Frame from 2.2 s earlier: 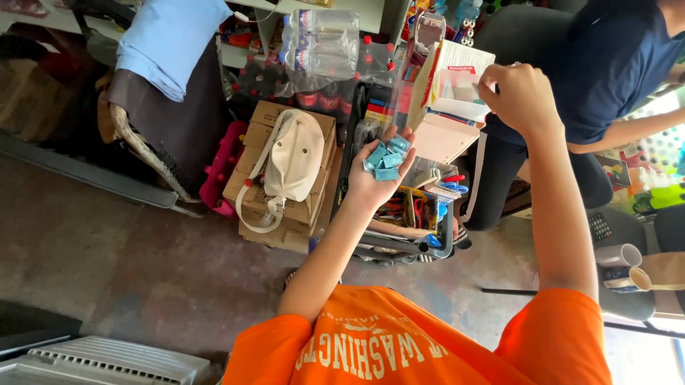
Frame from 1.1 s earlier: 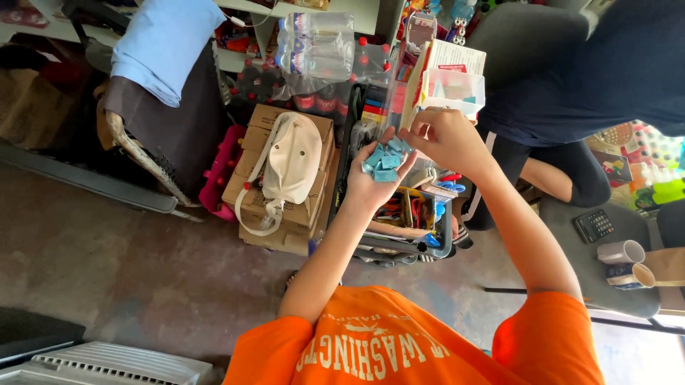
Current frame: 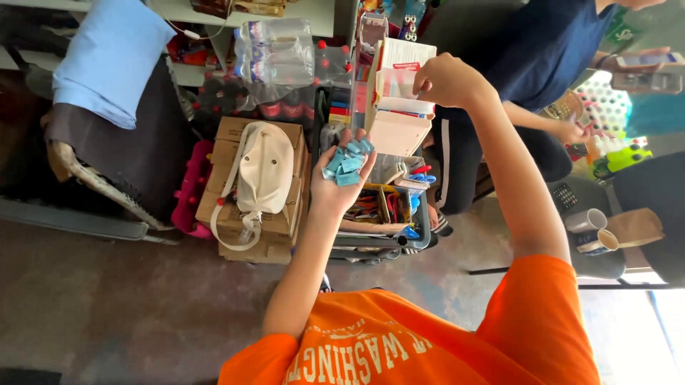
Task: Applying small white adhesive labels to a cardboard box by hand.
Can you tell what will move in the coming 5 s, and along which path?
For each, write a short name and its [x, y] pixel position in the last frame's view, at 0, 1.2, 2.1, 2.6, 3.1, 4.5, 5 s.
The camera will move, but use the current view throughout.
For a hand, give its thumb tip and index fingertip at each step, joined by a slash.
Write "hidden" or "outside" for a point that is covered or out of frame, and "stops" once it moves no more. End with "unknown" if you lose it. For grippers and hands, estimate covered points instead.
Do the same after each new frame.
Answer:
small translucent plastic container: [405, 91] [405, 91] [405, 91] [405, 91] [405, 91] [416, 120] [336, 158]
bunch of small blue packets: [348, 161] [348, 163] [348, 162] [351, 161] [348, 153] [313, 128] [266, 133]
left hand: [338, 147]/[348, 132] [337, 148]/[349, 131] [335, 148]/[347, 131] [339, 146]/[351, 129] [338, 139]/[352, 124] [307, 115]/[320, 100] [257, 123]/[266, 106]
right hand: [421, 95]/[414, 94] [405, 79]/[409, 80] [403, 111]/[408, 98] [397, 114]/[403, 100] [408, 137]/[408, 94] [396, 142]/[405, 155] [368, 123]/[335, 129]

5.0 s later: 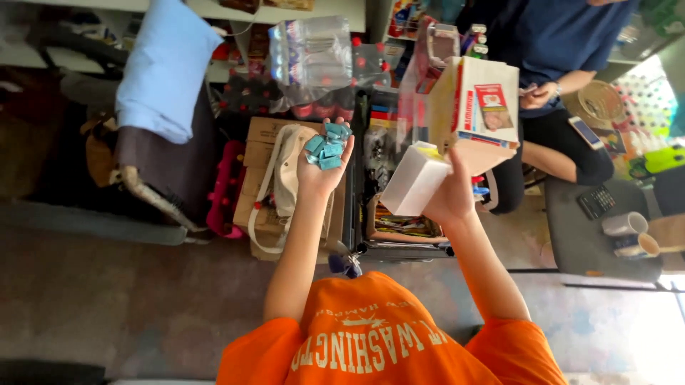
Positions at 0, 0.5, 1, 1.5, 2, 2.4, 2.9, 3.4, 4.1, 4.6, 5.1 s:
small translucent plastic container: [415, 180] [338, 228] [266, 275] [301, 243] [338, 182] [352, 154] [483, 102] [497, 102] stops
bunch of small blue packets: [326, 145] [258, 161] [213, 168] [223, 156] [297, 97] [322, 87] [348, 83] [367, 122] [390, 133] [422, 137] [412, 145]
left hand: [318, 136]/[327, 118] [248, 156]/[249, 136] [197, 165]/[197, 143] [210, 149]/[212, 129] [288, 88]/[296, 67] [317, 78]/[323, 57] [340, 71]/[350, 52] [359, 105]/[371, 88] [381, 124]/[394, 105] [411, 119]/[426, 105] [404, 134]/[415, 117]
right hand: [453, 145]/[416, 151] [370, 203]/[360, 211] [295, 279]/[278, 263] [322, 240]/[321, 239] [358, 174]/[353, 178] [382, 153]/[372, 168] [495, 130]/[496, 122] [387, 128]/[380, 115] [495, 84]/[503, 81] [456, 171]/[458, 158] [476, 157]/[482, 155]

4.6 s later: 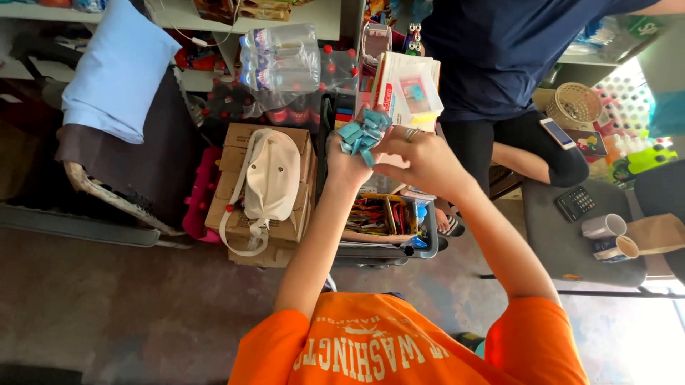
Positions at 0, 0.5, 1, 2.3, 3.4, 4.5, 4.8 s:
bunch of small blue packets: [363, 135] [352, 142] [359, 147] [364, 145] [356, 148] [361, 150] [367, 149]
left hand: [351, 117]/[364, 103] [343, 131]/[354, 115] [351, 135]/[362, 122] [355, 132]/[369, 113] [346, 132]/[360, 113] [359, 133]/[371, 116] [360, 131]/[375, 112]
right hand: [374, 163]/[377, 150] [397, 150]/[402, 147] [403, 126]/[401, 120] [386, 139]/[398, 131] [391, 123]/[395, 123] [443, 84]/[446, 93] [430, 106]/[432, 109]

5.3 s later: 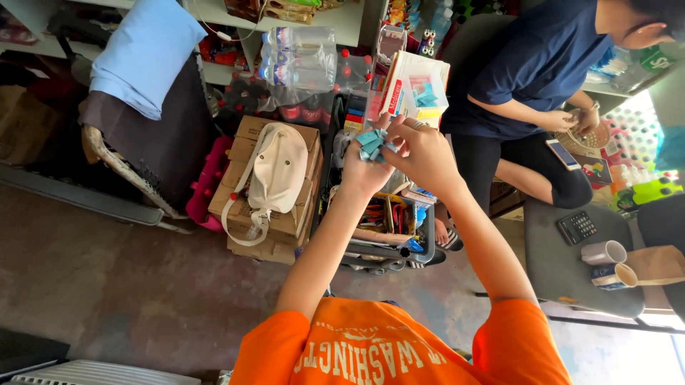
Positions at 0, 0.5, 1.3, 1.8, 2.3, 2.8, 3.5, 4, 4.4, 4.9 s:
bunch of small blue packets: [372, 144] [373, 145] [374, 149] [371, 112] [371, 109] [367, 111] [371, 102] [365, 99] stops
left hand: [372, 128]/[387, 113] [372, 128]/[384, 114] [376, 131]/[381, 128] [373, 94]/[386, 83] [372, 92]/[389, 79] [367, 94]/[384, 82] [369, 80]/[389, 75] [371, 86]/[383, 75] [366, 85]/[380, 73] [372, 82]/[377, 77]
right hand: [379, 150]/[389, 143] [438, 85]/[434, 91] [388, 147]/[387, 140] [427, 87]/[434, 88] [390, 117]/[390, 110] [381, 119]/[394, 113] [381, 112]/[378, 110] [431, 66]/[431, 72] [444, 69]/[439, 68] [371, 95]/[372, 81]

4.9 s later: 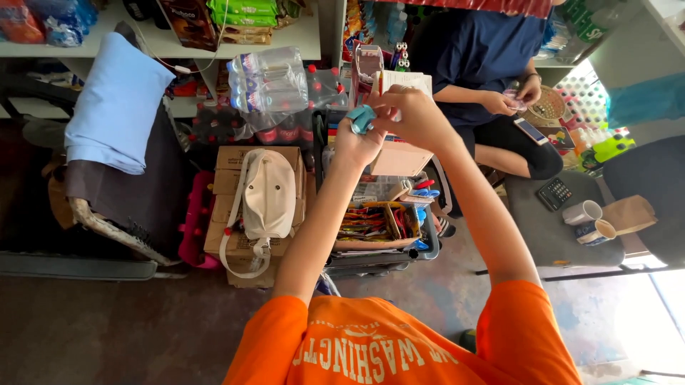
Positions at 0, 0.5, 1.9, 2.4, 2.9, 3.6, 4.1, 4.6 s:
left hand: [364, 105]/[369, 100] [358, 105]/[374, 91] [364, 100]/[380, 85] [362, 104]/[377, 88] [364, 102]/[379, 87] stops
right hand: [371, 122]/[370, 107] [411, 88]/[413, 86] [398, 100]/[400, 93] [387, 114]/[389, 109] [395, 112]/[396, 107] [426, 76]/[428, 82] [361, 134]/[361, 122] [421, 91]/[428, 92]

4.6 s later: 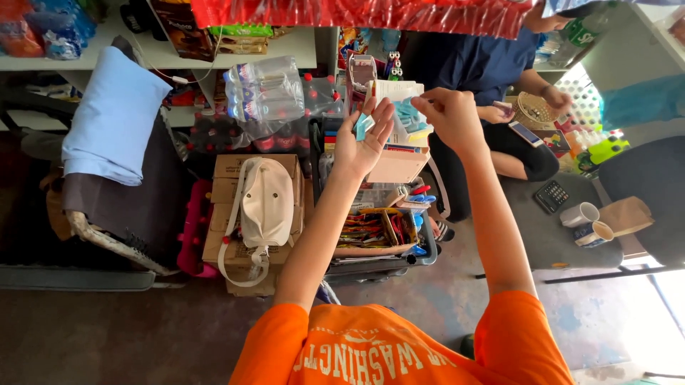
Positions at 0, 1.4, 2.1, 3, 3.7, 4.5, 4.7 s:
small translucent plastic container: [410, 118] [410, 118] [410, 118] [434, 104] [413, 115] [461, 106] [463, 109]
bunch of small blue packets: [363, 126] [371, 131] [416, 123] [433, 104] [410, 110] [463, 108] [465, 112]
left hand: [360, 112]/[375, 98] [366, 106]/[382, 97] [436, 75]/[426, 99] [406, 153]/[389, 125] [395, 145]/[385, 129] [405, 140]/[395, 114] [396, 139]/[397, 113]
right hand: [412, 99]/[419, 99] [380, 127]/[379, 118] [438, 116]/[439, 118] [441, 121]/[445, 120] [426, 122]/[429, 123] [471, 129]/[473, 127] [473, 133]/[474, 129]

